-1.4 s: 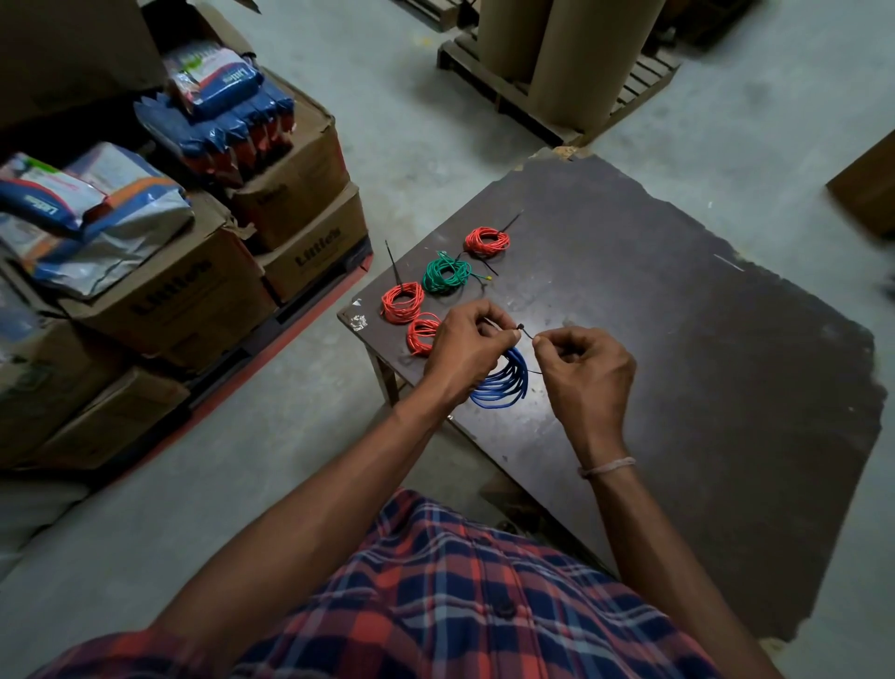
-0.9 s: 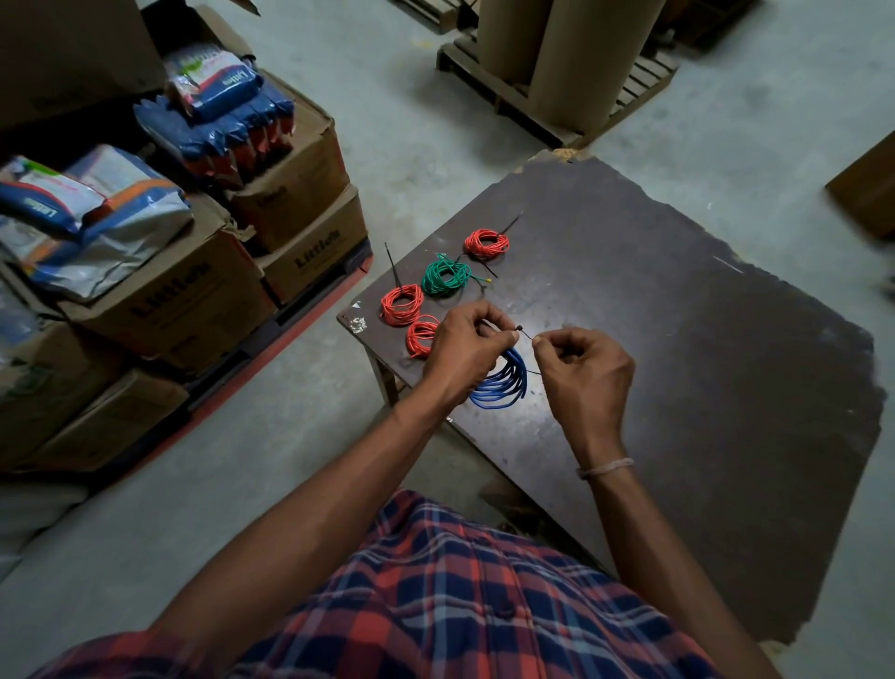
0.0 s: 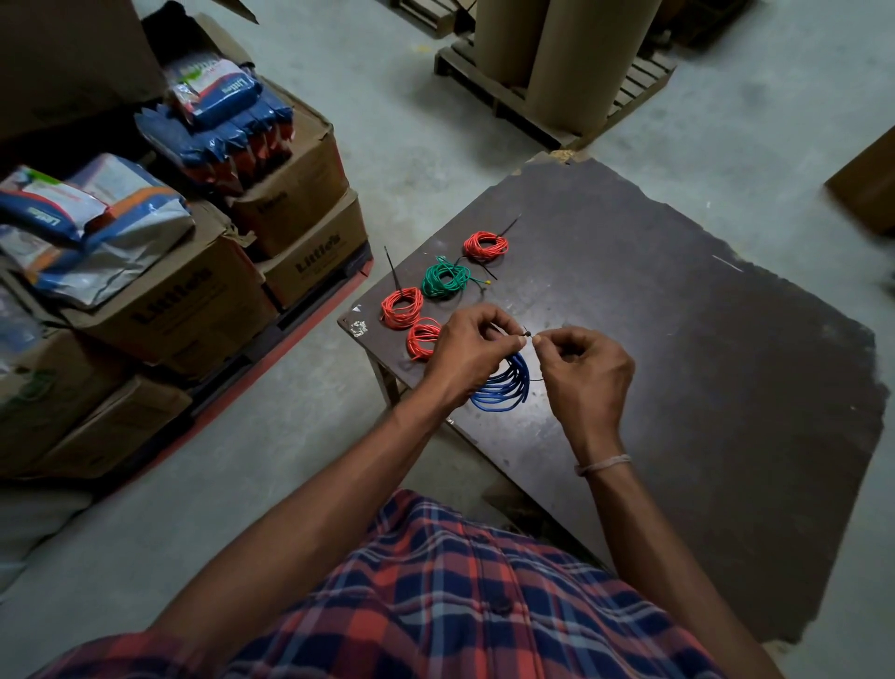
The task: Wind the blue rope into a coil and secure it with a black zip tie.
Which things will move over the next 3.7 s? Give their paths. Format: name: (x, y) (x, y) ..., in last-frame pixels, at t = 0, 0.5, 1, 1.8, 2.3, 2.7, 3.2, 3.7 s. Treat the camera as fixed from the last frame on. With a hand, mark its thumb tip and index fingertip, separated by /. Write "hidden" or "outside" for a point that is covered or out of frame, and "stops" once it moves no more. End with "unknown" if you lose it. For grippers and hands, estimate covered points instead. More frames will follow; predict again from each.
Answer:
blue rope coil: (499, 381) (490, 383) (478, 385) (449, 374) (437, 348) (488, 331) (499, 304) (499, 293)
black zip tie: (527, 335) (523, 338) (512, 342) (477, 317) (465, 376) (459, 364) (542, 273) (541, 270)
red rope coil: (424, 339) (424, 339) (424, 339) (424, 339) (424, 339) (432, 337) (439, 335) (453, 315)
left hand: (522, 338)/(517, 334) (515, 341)/(513, 338) (500, 343)/(499, 339) (454, 329)/(452, 340) (434, 326)/(439, 319) (472, 312)/(467, 313) (456, 354)/(447, 330) (446, 338)/(467, 292)
right hand: (541, 334)/(536, 342) (529, 341)/(529, 344) (507, 327)/(513, 331) (491, 253)/(495, 251) (483, 293)/(487, 301) (501, 328)/(507, 327) (503, 324)/(509, 292) (497, 334)/(497, 295)

